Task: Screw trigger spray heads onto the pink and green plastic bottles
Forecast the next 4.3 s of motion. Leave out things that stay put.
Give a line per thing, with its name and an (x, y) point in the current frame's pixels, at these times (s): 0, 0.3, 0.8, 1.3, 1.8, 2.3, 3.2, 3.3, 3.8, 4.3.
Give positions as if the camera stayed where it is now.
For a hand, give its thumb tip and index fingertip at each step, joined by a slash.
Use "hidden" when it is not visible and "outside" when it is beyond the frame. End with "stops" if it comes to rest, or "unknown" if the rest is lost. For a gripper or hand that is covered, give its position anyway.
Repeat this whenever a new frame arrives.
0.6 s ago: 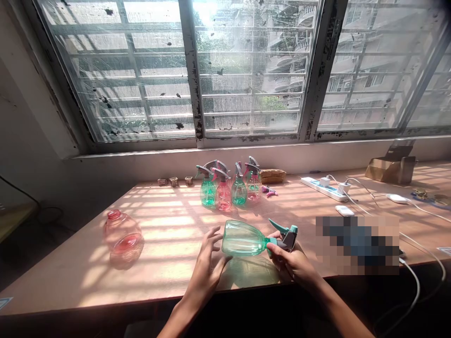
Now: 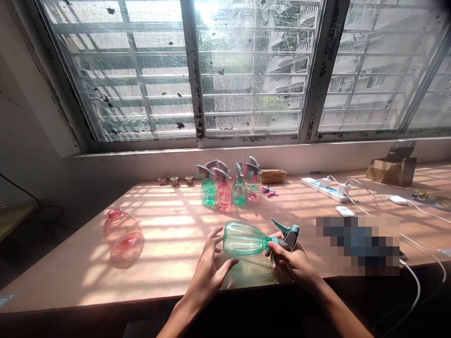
green and grey trigger spray head: (288, 237) (287, 238) (285, 242) (284, 244) (283, 245) (282, 247) (289, 239) (286, 243) (289, 242) (289, 239)
left hand: (233, 255)/(230, 237) (229, 251)/(229, 237) (227, 246)/(228, 234) (227, 246)/(227, 233) (222, 242)/(226, 233) (229, 249)/(227, 232) (231, 254)/(230, 234) (233, 252)/(229, 236) (234, 257)/(229, 234) (231, 256)/(229, 234)
right hand: (268, 242)/(270, 244) (268, 245)/(271, 245) (266, 250)/(266, 246) (265, 249)/(265, 246) (265, 250)/(262, 244) (262, 253)/(266, 249) (268, 244)/(268, 242) (265, 248)/(264, 243) (266, 246)/(266, 242) (268, 244)/(267, 242)

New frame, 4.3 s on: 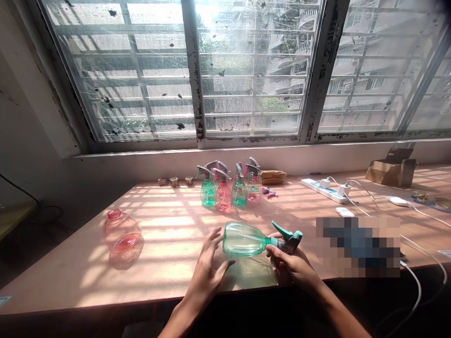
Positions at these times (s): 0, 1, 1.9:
green and grey trigger spray head: (289, 240) (287, 239) (280, 250)
left hand: (231, 258)/(229, 236) (228, 255)/(227, 238) (226, 247)/(226, 234)
right hand: (268, 245)/(267, 243) (267, 245)/(268, 248) (260, 258)/(261, 252)

